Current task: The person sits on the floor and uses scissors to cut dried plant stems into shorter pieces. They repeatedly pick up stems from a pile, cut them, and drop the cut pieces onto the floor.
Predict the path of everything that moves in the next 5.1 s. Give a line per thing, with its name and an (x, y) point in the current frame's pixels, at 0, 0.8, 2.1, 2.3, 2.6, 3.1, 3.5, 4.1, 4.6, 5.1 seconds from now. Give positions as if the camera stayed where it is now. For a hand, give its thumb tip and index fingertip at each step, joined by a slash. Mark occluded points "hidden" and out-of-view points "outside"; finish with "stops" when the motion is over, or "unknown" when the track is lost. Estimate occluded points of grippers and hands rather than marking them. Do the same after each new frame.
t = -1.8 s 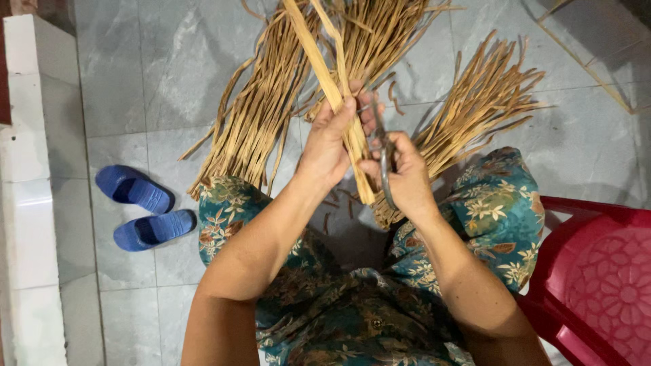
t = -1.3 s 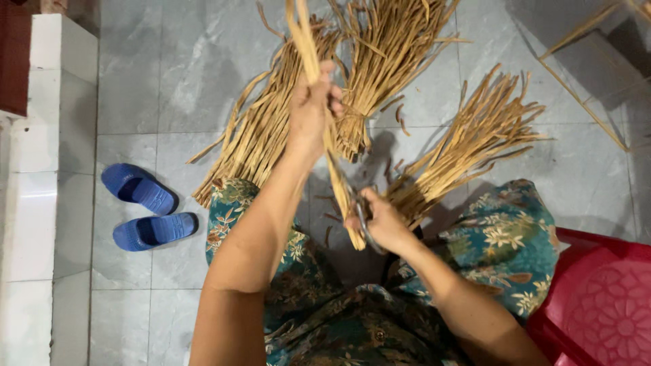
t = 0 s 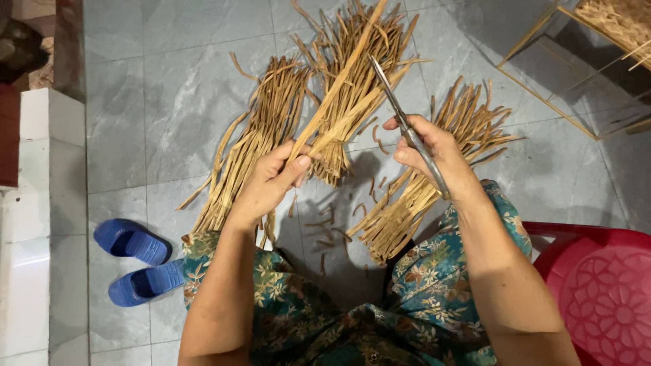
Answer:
metal scissors: (405, 124) (420, 128) (357, 182) (386, 176) (449, 146) (572, 131) (607, 149) (540, 173) (520, 162) (501, 149)
small bunch of dried stems: (298, 158) (306, 172) (331, 152) (376, 166) (430, 144) (473, 153) (431, 181) hidden hidden hidden
left hand: (307, 160)/(319, 160) (315, 180)/(320, 178) (330, 137)/(336, 129) (347, 140)/(338, 111) (405, 210)/(405, 180) (405, 211)/(410, 208) (404, 223)/(390, 218) (345, 194)/(340, 183) (270, 213)/(251, 205) (275, 209)/(267, 207)
right hand: (391, 157)/(388, 129) (401, 161)/(404, 132) (341, 200)/(342, 180) (364, 179)/(367, 162) (417, 155)/(429, 136) (534, 125)/(554, 117) (587, 130)/(602, 122) (560, 141)/(538, 139) (536, 145)/(518, 148) (495, 131)/(500, 120)

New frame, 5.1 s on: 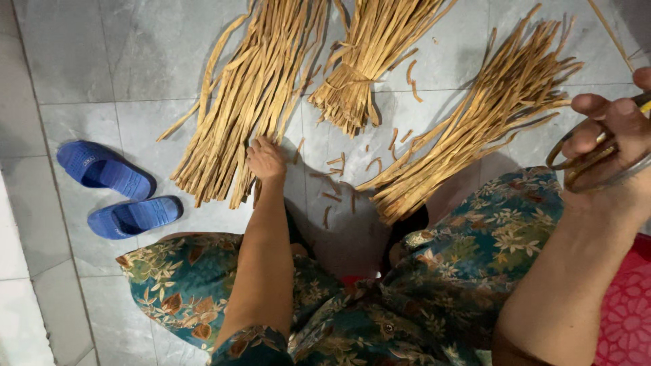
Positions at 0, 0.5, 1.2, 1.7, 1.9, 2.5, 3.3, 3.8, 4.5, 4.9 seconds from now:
metal scissors: (615, 142) outside (601, 126) (370, 153) (366, 157) (357, 163) (360, 202) (483, 147) (487, 138) (480, 144)
pair of dried stems: hidden (290, 100) (262, 43) (313, 62) (311, 65) (316, 57) (202, 66) (296, 112) (317, 150) (324, 165)
left hand: (272, 142)/(263, 139) (283, 140)/(273, 139) (258, 28)/outside (313, 56)/(300, 4) (312, 57)/(303, 4) (310, 56)/(313, 10) (183, 16)/outside (306, 107)/(331, 106) (334, 152)/(347, 153) (339, 170)/(351, 171)
right hand: (621, 114)/(632, 95) (614, 112)/(633, 97) (533, 131)/(555, 103) (355, 176)/(368, 162) (354, 181)/(365, 169) (340, 192)/(355, 173) (383, 213)/(358, 198) (441, 182)/(466, 127) (449, 180)/(464, 132) (450, 178)/(459, 124)

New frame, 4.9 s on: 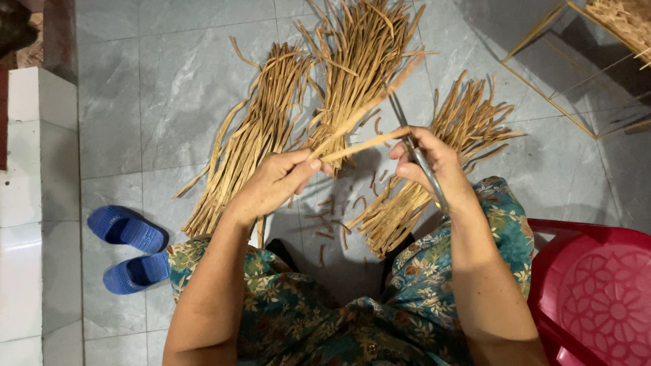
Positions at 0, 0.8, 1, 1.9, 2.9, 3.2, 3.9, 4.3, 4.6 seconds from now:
metal scissors: (410, 142) (425, 129) (404, 137) (387, 154) (501, 123) (503, 121) (506, 121) stops
pair of dried stems: (308, 163) (312, 152) (325, 145) (374, 134) (464, 138) (464, 136) (466, 135) stops
left hand: (317, 162)/(328, 170) (315, 155)/(331, 162) (331, 148)/(347, 154) (359, 131)/(356, 105) (380, 198)/(376, 189) (376, 197)/(370, 188) (369, 199)/(364, 186) (364, 200)/(359, 189) (365, 199)/(358, 190)
right hand: (396, 167)/(396, 134) (403, 154)/(407, 129) (377, 167)/(384, 137) (362, 178)/(366, 168) (462, 138)/(473, 121) (464, 135)/(474, 119) (467, 134)/(477, 118) (472, 134)/(483, 116) (472, 134)/(483, 116)

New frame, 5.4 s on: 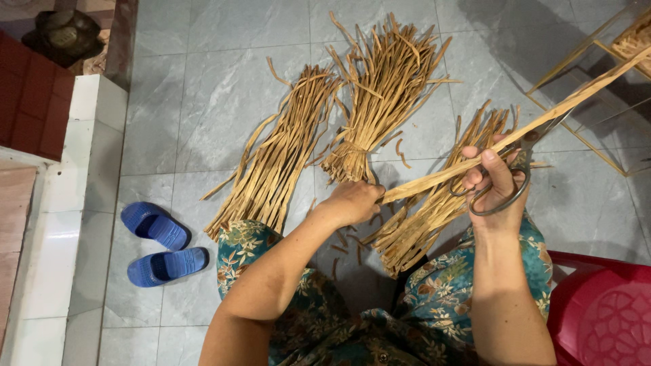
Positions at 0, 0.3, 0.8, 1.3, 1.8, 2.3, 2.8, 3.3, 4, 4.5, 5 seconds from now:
metal scissors: (527, 142) (526, 141) (526, 142) (526, 142) (527, 142) (597, 168) (627, 175) (570, 182) (533, 147) (535, 135) (534, 140)
pair of dried stems: (488, 155) (489, 154) (488, 153) (488, 153) (490, 153) (408, 141) (448, 188) hidden hidden hidden hidden
small bunch of wide dried stems: hidden hidden hidden hidden hidden hidden hidden hidden (301, 163) (303, 159) (293, 146)
left hand: (380, 211)/(376, 200) (380, 211)/(376, 200) (380, 210)/(375, 201) (380, 210)/(376, 200) (380, 212)/(374, 203) (385, 188)/(384, 174) (426, 224)/(426, 212) (368, 204)/(373, 196) (280, 224)/(274, 222) (291, 212)/(283, 212) (288, 182)/(285, 185)
right hand: (489, 152)/(499, 137) (489, 152)/(499, 137) (489, 152)/(499, 137) (489, 152)/(499, 138) (490, 152)/(500, 137) (567, 159)/(578, 155) (597, 172)/(606, 166) (568, 171)/(575, 167) (513, 151)/(520, 148) (509, 148)/(514, 144) (511, 147)/(516, 138)

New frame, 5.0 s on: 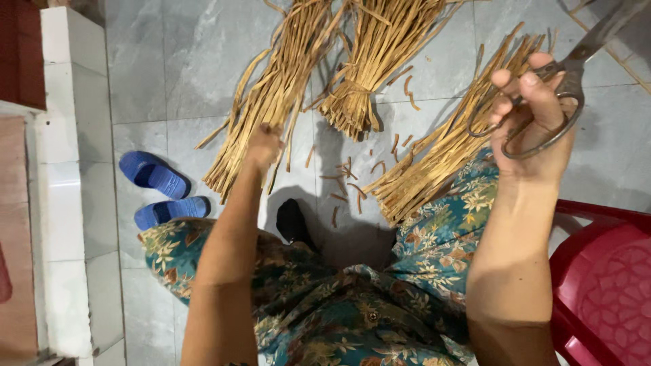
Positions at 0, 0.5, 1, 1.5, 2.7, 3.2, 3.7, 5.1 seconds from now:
metal scissors: (565, 69) (527, 64) (398, 102) (387, 109) (373, 113) (364, 123) (350, 141) (406, 114)
small bunch of wide dried stems: (285, 86) (273, 102) (299, 77) (302, 82) (315, 82) (309, 78) (295, 81) (273, 87)
left hand: (280, 128)/(278, 131) (271, 110)/(280, 98) (299, 85)/(302, 62) (308, 87)/(304, 59) (328, 97)/(330, 77) (312, 89)/(320, 70) (289, 55)/(295, 43) (272, 87)/(287, 78)
right hand: (531, 81)/(541, 67) (488, 83)/(497, 62) (367, 131)/(377, 110) (360, 144)/(373, 120) (350, 140)/(362, 120) (346, 150)/(355, 127) (335, 163)/(343, 146) (384, 141)/(393, 110)

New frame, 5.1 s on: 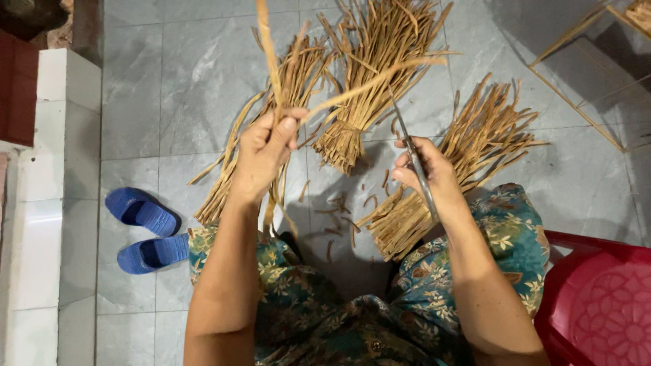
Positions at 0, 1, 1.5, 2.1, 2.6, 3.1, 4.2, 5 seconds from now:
metal scissors: (410, 147) (436, 146) (421, 148) (405, 149) (359, 170) (485, 134) (616, 175) (535, 160)
small bunch of wide dried stems: (282, 122) (327, 154) (329, 167) (295, 139) (321, 135) (445, 154) (437, 178) hidden
left hand: (291, 122)/(303, 115) (329, 170)/(337, 161) (335, 180)/(344, 167) (316, 134)/(326, 141) (333, 126)/(344, 124) (408, 226)/(416, 207) (410, 225)/(402, 199) (275, 211)/(262, 209)
right hand: (391, 171)/(397, 144) (413, 166)/(420, 135) (407, 178)/(410, 146) (373, 171)/(385, 147) (340, 193)/(350, 171) (442, 138)/(462, 127) (627, 153)/(614, 146) (562, 142)/(537, 147)

